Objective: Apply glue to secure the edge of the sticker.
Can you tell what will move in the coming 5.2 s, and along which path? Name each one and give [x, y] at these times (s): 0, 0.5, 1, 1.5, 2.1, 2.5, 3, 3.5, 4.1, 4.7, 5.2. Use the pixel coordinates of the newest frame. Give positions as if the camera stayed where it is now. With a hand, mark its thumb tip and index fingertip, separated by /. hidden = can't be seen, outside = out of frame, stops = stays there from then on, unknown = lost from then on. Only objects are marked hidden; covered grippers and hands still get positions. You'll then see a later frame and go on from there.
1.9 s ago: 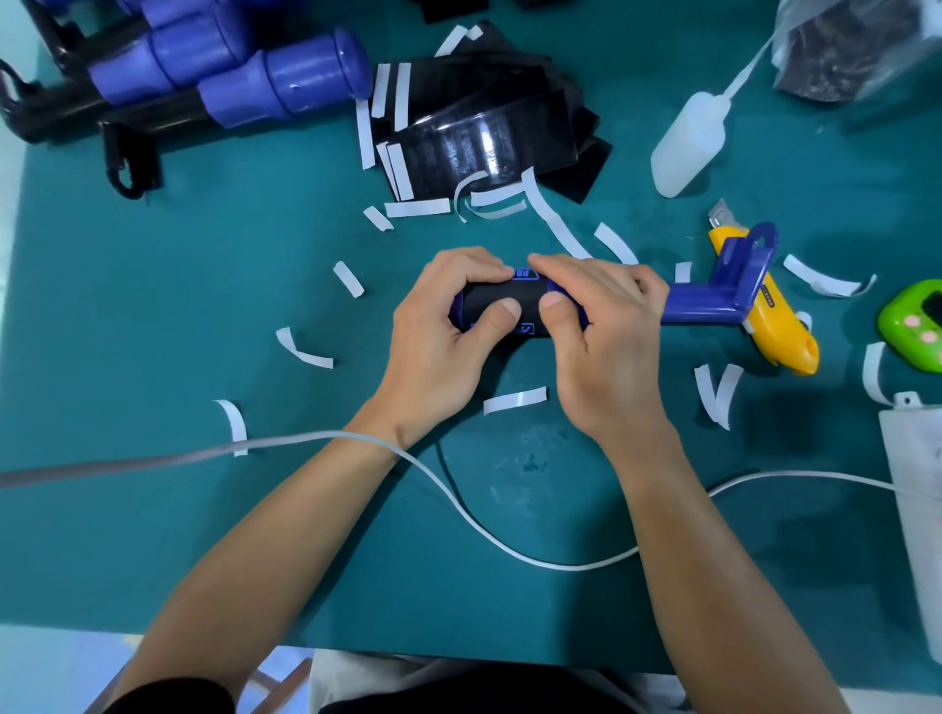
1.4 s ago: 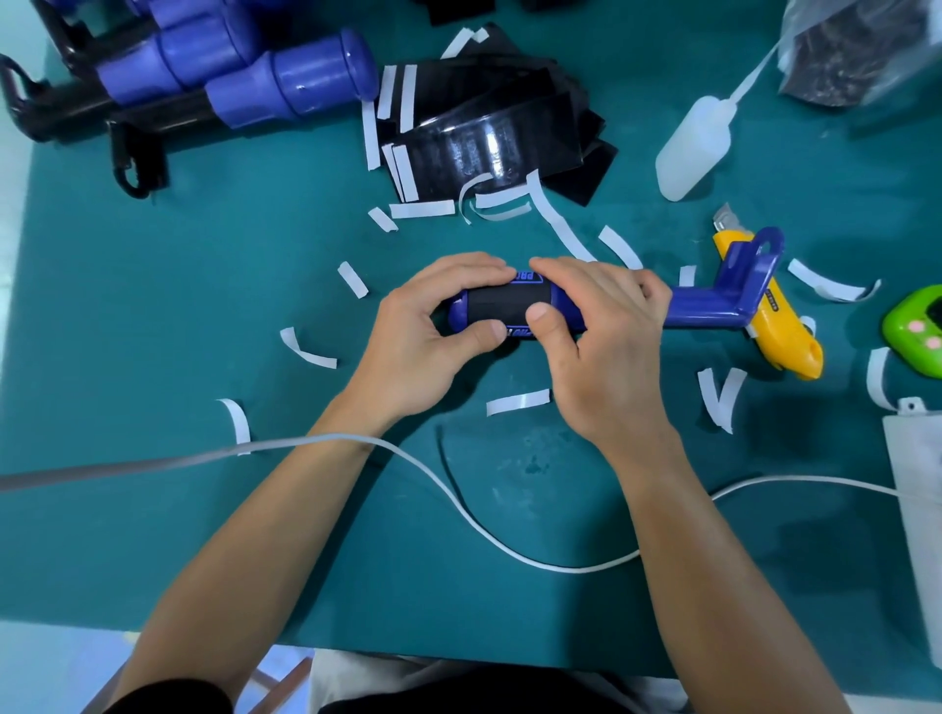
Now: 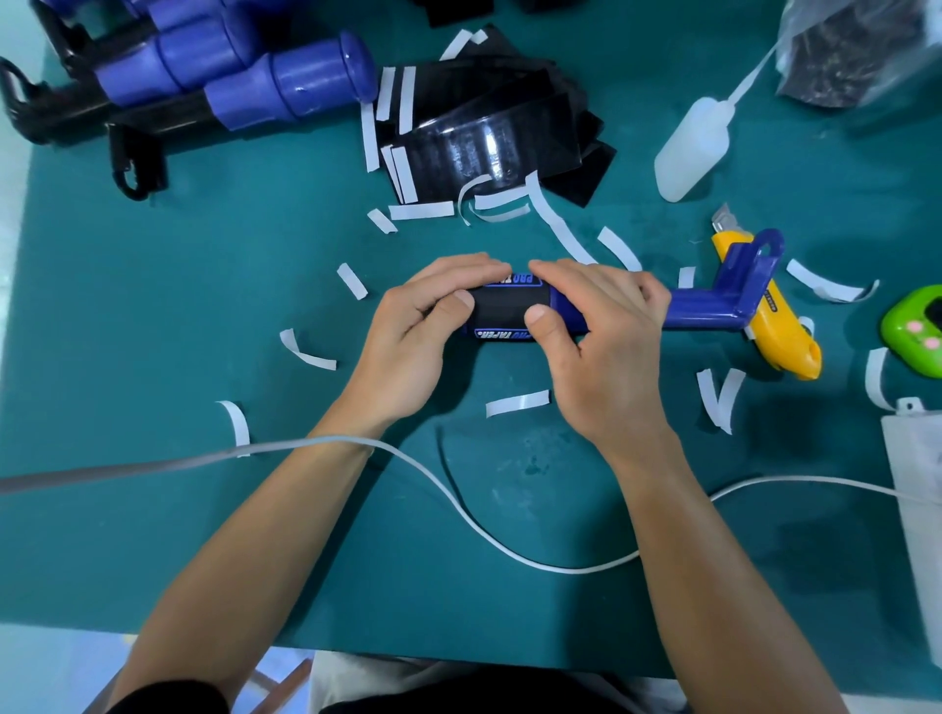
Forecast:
blue pump with ProTaper label: [586, 308] [590, 309] [587, 308] [580, 303] [553, 318] [547, 323] [558, 325] stops
left hand: [464, 295]/[505, 277] [470, 293]/[499, 273] [474, 288]/[491, 265] [496, 297]/[478, 221] [493, 315]/[455, 222] [488, 320]/[452, 247] [497, 331]/[489, 248] [502, 321]/[504, 244] [502, 304]/[491, 240] [481, 290]/[479, 226] [488, 321]/[483, 221]
right hand: [540, 302]/[540, 269] [566, 291]/[544, 269] [543, 290]/[547, 271] [568, 323]/[573, 265] [530, 327]/[558, 273] [528, 337]/[553, 277] [542, 336]/[548, 279] [542, 332]/[546, 282] [540, 338]/[546, 282] [541, 332]/[549, 277] [536, 339]/[540, 283]

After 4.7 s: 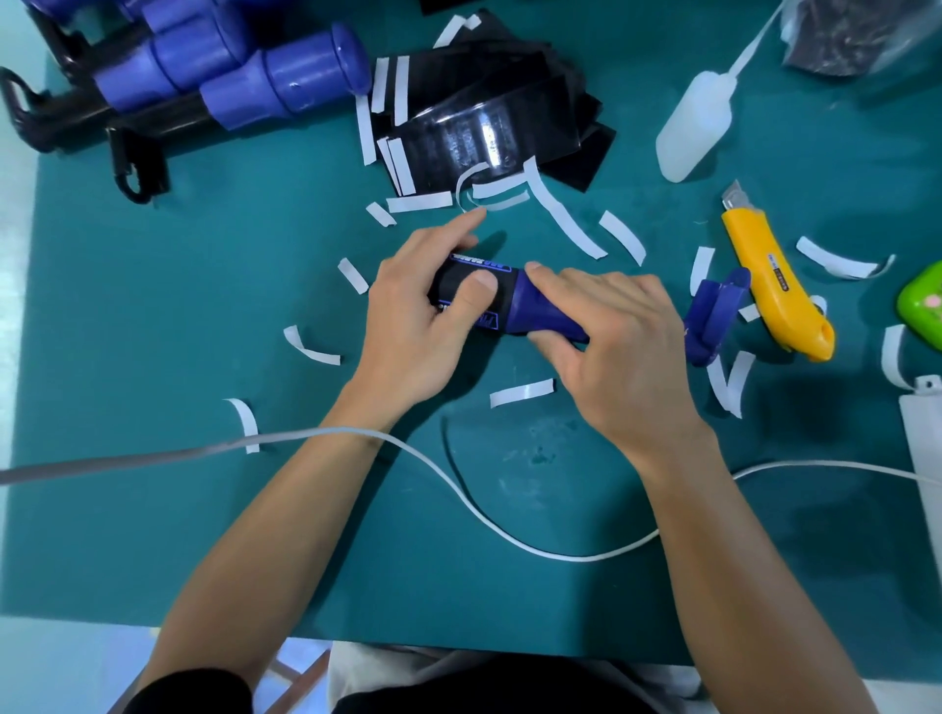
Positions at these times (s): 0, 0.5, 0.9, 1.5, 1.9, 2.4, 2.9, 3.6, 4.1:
blue pump with ProTaper label: [559, 306] [557, 312] [567, 305] [566, 299] [554, 296] [548, 307] [563, 298] [564, 305] [589, 303]
left hand: [480, 281]/[476, 216] [488, 312]/[480, 211] [496, 304]/[495, 231] [490, 319]/[496, 255] [491, 306]/[436, 189] [496, 324]/[501, 265] [491, 278]/[444, 218] [494, 311]/[454, 235] [491, 335]/[519, 258]
right hand: [542, 321]/[549, 265] [538, 329]/[540, 272] [570, 317]/[587, 263] [601, 290]/[570, 272] [560, 315]/[563, 259] [547, 329]/[549, 272] [566, 303]/[577, 276] [548, 310]/[573, 284] [609, 338]/[589, 274]

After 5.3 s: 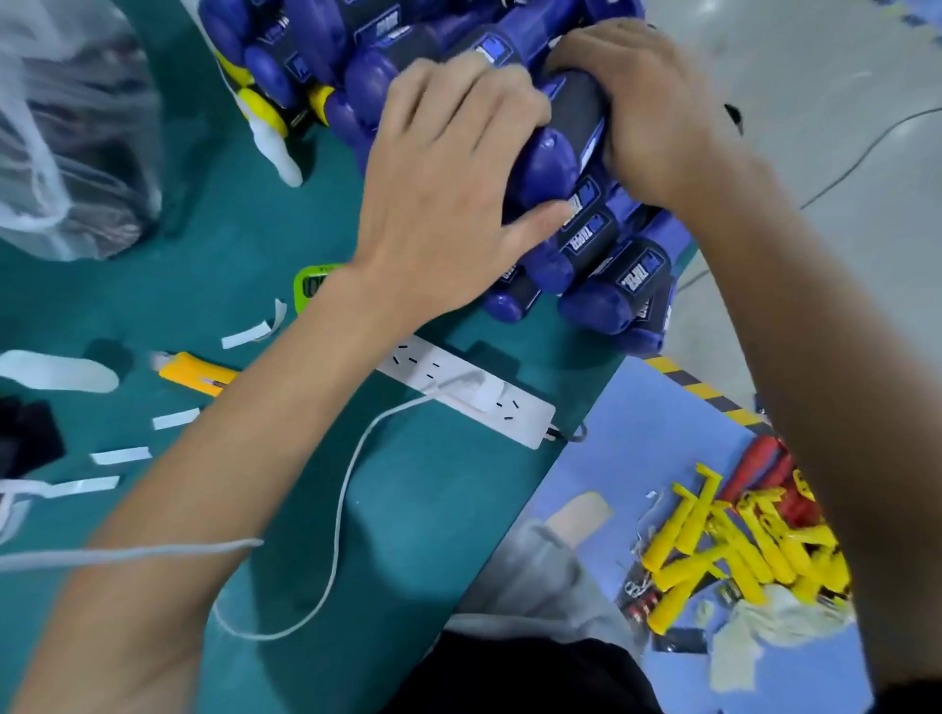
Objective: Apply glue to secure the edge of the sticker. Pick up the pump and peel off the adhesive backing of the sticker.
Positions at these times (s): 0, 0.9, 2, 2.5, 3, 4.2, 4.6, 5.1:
blue pump with ProTaper label: [577, 100] [500, 39] hidden hidden hidden hidden hidden hidden
blue pump with black shaft: hidden hidden outside outside outside [50, 536] [59, 521] [34, 543]
black sticker with white backing strip: outside outside outside outside outside outside outside [129, 593]
left hand: [572, 197]/[519, 125] [391, 214]/[363, 168] outside outside outside [52, 609]/outside [48, 601]/outside [19, 652]/outside
right hand: [599, 123]/[560, 85] [593, 211]/[554, 111] outside outside outside outside outside [144, 574]/[83, 591]

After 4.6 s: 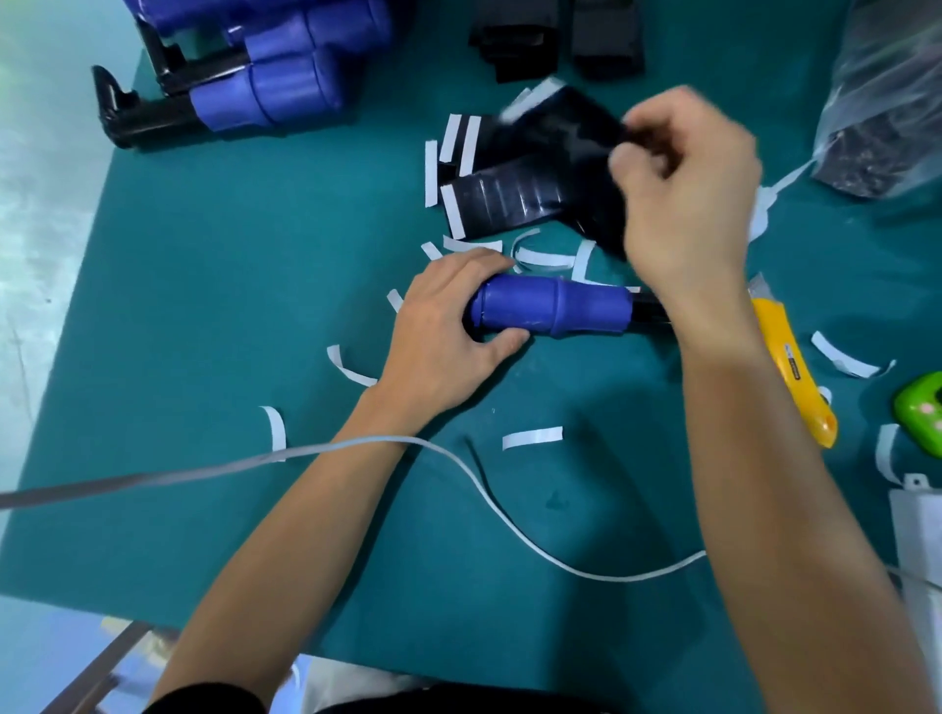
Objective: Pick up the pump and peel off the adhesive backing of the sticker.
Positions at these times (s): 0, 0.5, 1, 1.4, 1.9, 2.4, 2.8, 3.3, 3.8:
black sticker with white backing strip: [589, 147] [596, 416] [582, 437] [575, 458] stops
left hand: [517, 333]/[504, 268] [503, 354]/[519, 282] [552, 367]/[575, 343] [570, 361]/[571, 361] [568, 375]/[562, 372] [561, 367]/[555, 370] [552, 369]/[557, 374] [547, 369]/[553, 363] [544, 371]/[553, 375]
right hand: [628, 153]/[614, 135] [603, 411]/[595, 383] [599, 380]/[591, 370] [574, 392]/[570, 387] [577, 387]/[563, 398] [579, 382]/[565, 381] stops

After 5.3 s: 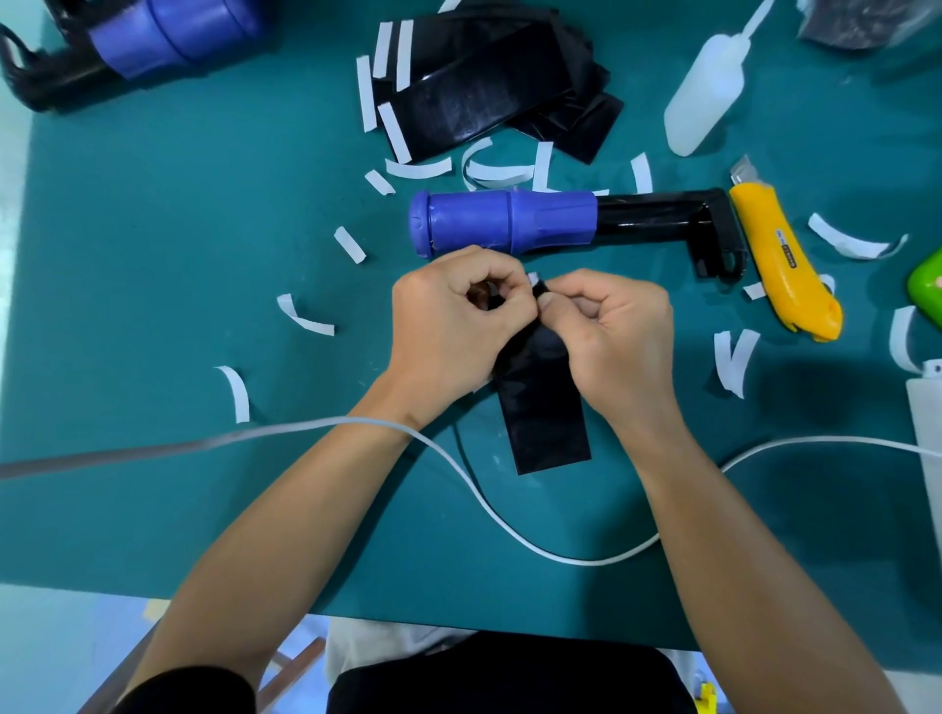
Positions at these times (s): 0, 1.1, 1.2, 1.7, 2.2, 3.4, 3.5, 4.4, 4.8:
black sticker with white backing strip: [540, 380] [555, 359] [559, 358] [551, 359] [556, 360] [555, 363] [556, 361] [524, 372] [510, 394]
left hand: [518, 293]/[526, 296] [522, 281]/[525, 266] [527, 282]/[534, 267] [532, 288]/[541, 278] [529, 295]/[546, 282] [525, 288]/[533, 291] [523, 287]/[533, 287] [518, 265]/[513, 268] [527, 302]/[532, 289]
right hand: [542, 294]/[531, 299] [583, 284]/[582, 305] [587, 283]/[586, 303] [551, 285]/[549, 283] [555, 287]/[547, 286] [576, 284]/[569, 280] [592, 270]/[592, 254] [553, 293]/[549, 298] [545, 312]/[541, 308]

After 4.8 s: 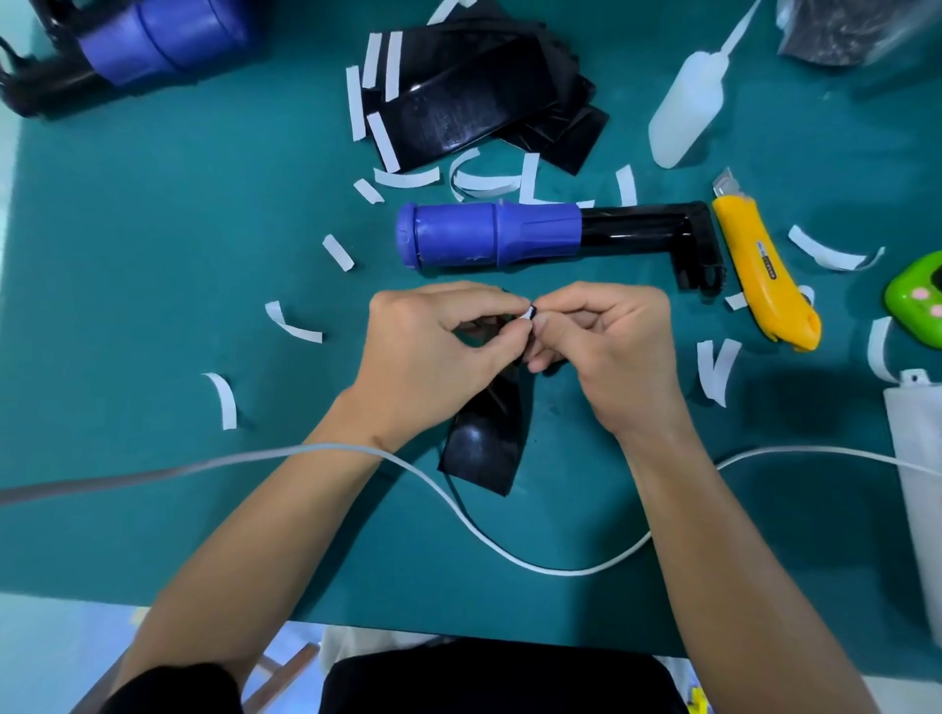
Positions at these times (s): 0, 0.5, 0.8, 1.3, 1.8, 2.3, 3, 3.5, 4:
black sticker with white backing strip: [495, 400] [498, 391] [493, 388] [494, 386] [482, 379] [479, 373] [481, 381] [298, 217] [332, 110]
black sticker with white backing strip: [462, 105] [462, 105] [462, 105] [462, 105] [462, 105] [462, 105] [462, 105] [462, 105] [457, 137]
left hand: [512, 310]/[517, 297] [517, 313]/[523, 269] [509, 312]/[530, 296] [523, 312]/[538, 295] [530, 306]/[530, 298] [514, 302]/[520, 303] [527, 321]/[523, 249] [257, 158]/[273, 155] [299, 26]/[319, 19]
right hand: [530, 320]/[525, 316] [526, 317]/[521, 318] [529, 318]/[520, 320] [536, 313]/[528, 315] [537, 312]/[531, 311] [542, 312]/[536, 313] [535, 303]/[537, 311] [476, 221]/[449, 211] [480, 113]/[457, 83]

